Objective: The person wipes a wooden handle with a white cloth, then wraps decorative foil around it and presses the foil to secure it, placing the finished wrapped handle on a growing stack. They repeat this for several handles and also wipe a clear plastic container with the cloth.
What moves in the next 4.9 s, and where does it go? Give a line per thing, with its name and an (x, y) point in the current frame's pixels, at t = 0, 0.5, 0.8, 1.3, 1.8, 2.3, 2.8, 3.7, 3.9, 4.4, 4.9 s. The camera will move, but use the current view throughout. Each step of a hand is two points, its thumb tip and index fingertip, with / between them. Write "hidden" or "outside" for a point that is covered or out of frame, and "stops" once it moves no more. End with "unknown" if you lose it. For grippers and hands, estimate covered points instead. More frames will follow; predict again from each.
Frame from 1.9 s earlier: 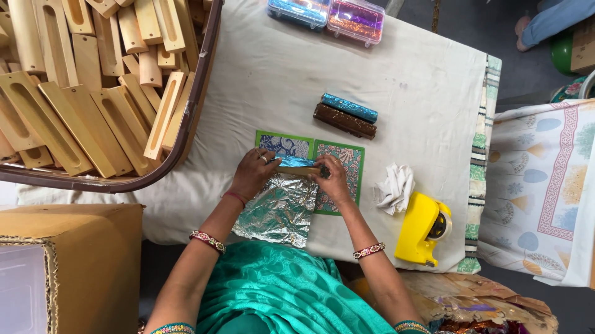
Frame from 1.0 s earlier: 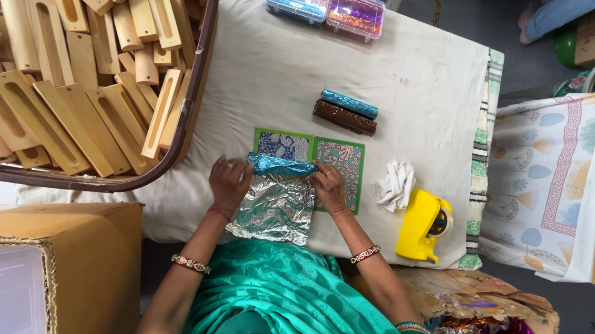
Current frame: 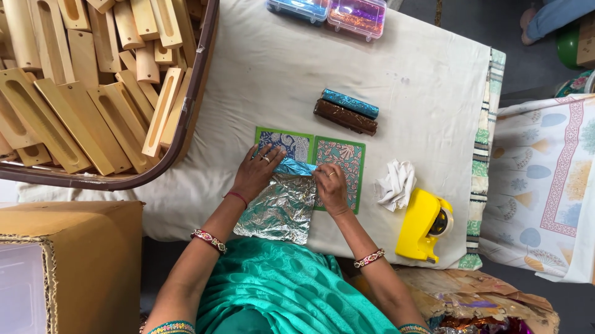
wooden handle wrapped in blue foil: (286, 166) (289, 167) (286, 170) (285, 166) (282, 168) (283, 166) (284, 167) (284, 172) (282, 171) (289, 155) (289, 152)
left hand: (271, 170)/(283, 151) (278, 174)/(281, 153) (273, 173)/(270, 148) (266, 171)/(266, 155) (240, 148)/(240, 145) (252, 162)/(252, 163) (272, 172)/(271, 148) (267, 174)/(263, 156) (252, 174)/(256, 154) (265, 157)/(262, 132) (263, 206)/(261, 180)
right hand: (314, 176)/(314, 171) (306, 176)/(318, 166) (305, 180)/(310, 164) (306, 180)/(311, 164) (307, 182)/(313, 166) (307, 182)/(313, 165) (306, 182)/(311, 165) (300, 186)/(308, 171) (301, 187)/(307, 168) (312, 170)/(318, 154) (310, 170)/(317, 153)

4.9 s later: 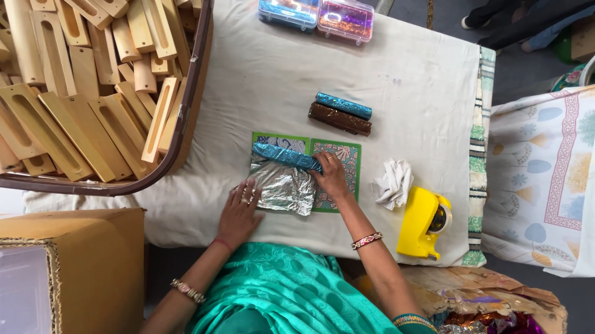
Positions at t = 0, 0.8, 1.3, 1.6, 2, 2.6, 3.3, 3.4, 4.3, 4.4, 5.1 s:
wooden handle wrapped in blue foil: (287, 157) (286, 157) (285, 157) (285, 158) (285, 158) (293, 162) (291, 168) (290, 165) (284, 166) (284, 166) (294, 171)
left hand: (264, 210)/(261, 184) (247, 186)/(244, 165) (301, 217)/(303, 214) (300, 216)/(304, 213) (276, 195)/(274, 172) (285, 165)/(289, 143) (275, 171)/(279, 153) (273, 169)/(275, 152) (258, 168)/(255, 158) (241, 155)/(243, 151) (279, 177)/(284, 164)

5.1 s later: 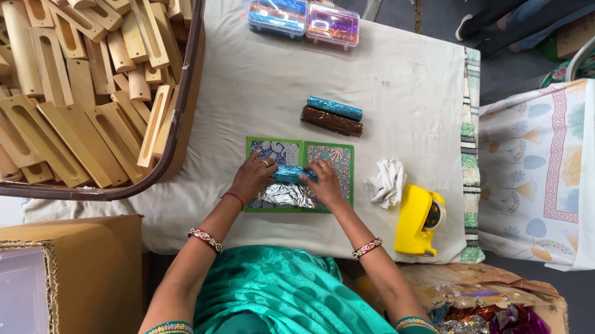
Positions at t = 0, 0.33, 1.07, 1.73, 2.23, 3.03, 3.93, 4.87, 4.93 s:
wooden handle wrapped in blue foil: (286, 174) (278, 175) (279, 185) (279, 183) (274, 186) (315, 134) (318, 138) (304, 163) (302, 163)
left hand: (273, 181)/(276, 168) (260, 182)/(263, 165) (264, 190)/(266, 177) (260, 183)/(266, 173) (253, 192)/(254, 177) (248, 205)/(240, 188) (279, 140)/(275, 127) (265, 146)/(271, 146) (266, 148)/(270, 146)
right hand: (298, 180)/(306, 168) (293, 186)/(300, 172) (293, 197)/(298, 181) (293, 190)/(297, 181) (295, 198)/(295, 180) (333, 153)/(339, 135) (339, 153)/(342, 136) (324, 181)/(327, 164) (324, 181)/(327, 165)

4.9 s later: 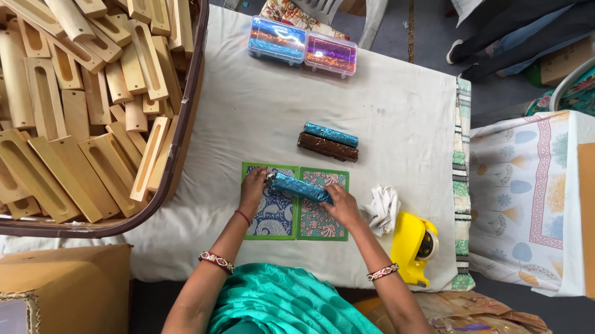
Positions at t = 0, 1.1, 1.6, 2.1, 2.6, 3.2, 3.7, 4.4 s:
wooden handle wrapped in blue foil: (299, 187) (301, 192) (307, 193) (311, 185) (313, 185) (311, 184) stops
left hand: (263, 171)/(267, 168) (261, 174)/(267, 176) (277, 175)/(283, 177) (280, 167)/(289, 179) (284, 174)/(289, 176) (287, 174)/(291, 175) (277, 173)/(288, 169) (282, 169)/(289, 173)

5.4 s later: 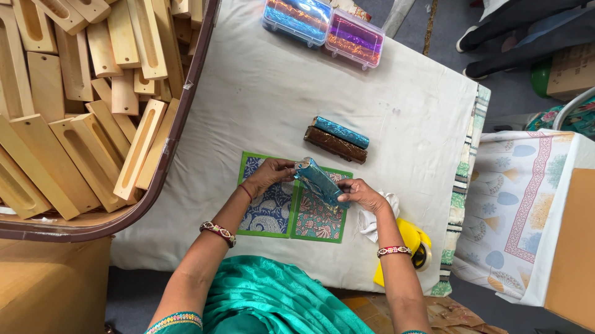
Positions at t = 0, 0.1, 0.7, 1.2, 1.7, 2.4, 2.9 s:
wooden handle wrapped in blue foil: (320, 183) (319, 183) (311, 180) (314, 178) (316, 186) (331, 156) (341, 155)
left hand: (295, 170)/(300, 165) (296, 169)/(302, 163) (277, 170)/(282, 159) (298, 179)/(305, 167) (289, 174)/(302, 168) (306, 154)/(312, 140) (300, 150)/(294, 128)
right hand: (339, 199)/(332, 186) (339, 199)/(331, 186) (325, 201)/(329, 183) (330, 195)/(335, 175) (330, 202)/(337, 185) (349, 173)/(357, 158) (353, 170)/(372, 156)

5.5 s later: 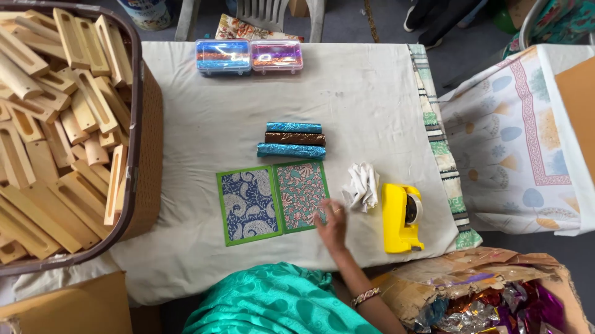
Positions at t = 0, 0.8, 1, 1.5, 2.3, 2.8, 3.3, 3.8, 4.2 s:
white cloth: (361, 187) (328, 177) (277, 172) (268, 168) (266, 182) (264, 168) (330, 184) (333, 196) (333, 196)
clear plastic container: hidden (267, 195) (264, 203) (263, 205) (261, 206) (261, 203) (268, 194) (269, 194) (262, 186)
left hand: (56, 289)/(66, 273) (254, 210)/(229, 189) (270, 232)/(237, 199) (269, 233)/(239, 200) (268, 234)/(239, 200) (269, 232)/(239, 200) (279, 233)/(254, 191) (274, 226)/(257, 191) (264, 214)/(250, 187)
right hand: (314, 214)/(321, 203) (326, 187)/(327, 167) (284, 185)/(274, 169) (265, 190)/(260, 169) (271, 203)/(262, 187) (267, 191)/(258, 174) (318, 203)/(318, 186) (292, 195)/(294, 189) (282, 202)/(288, 185)

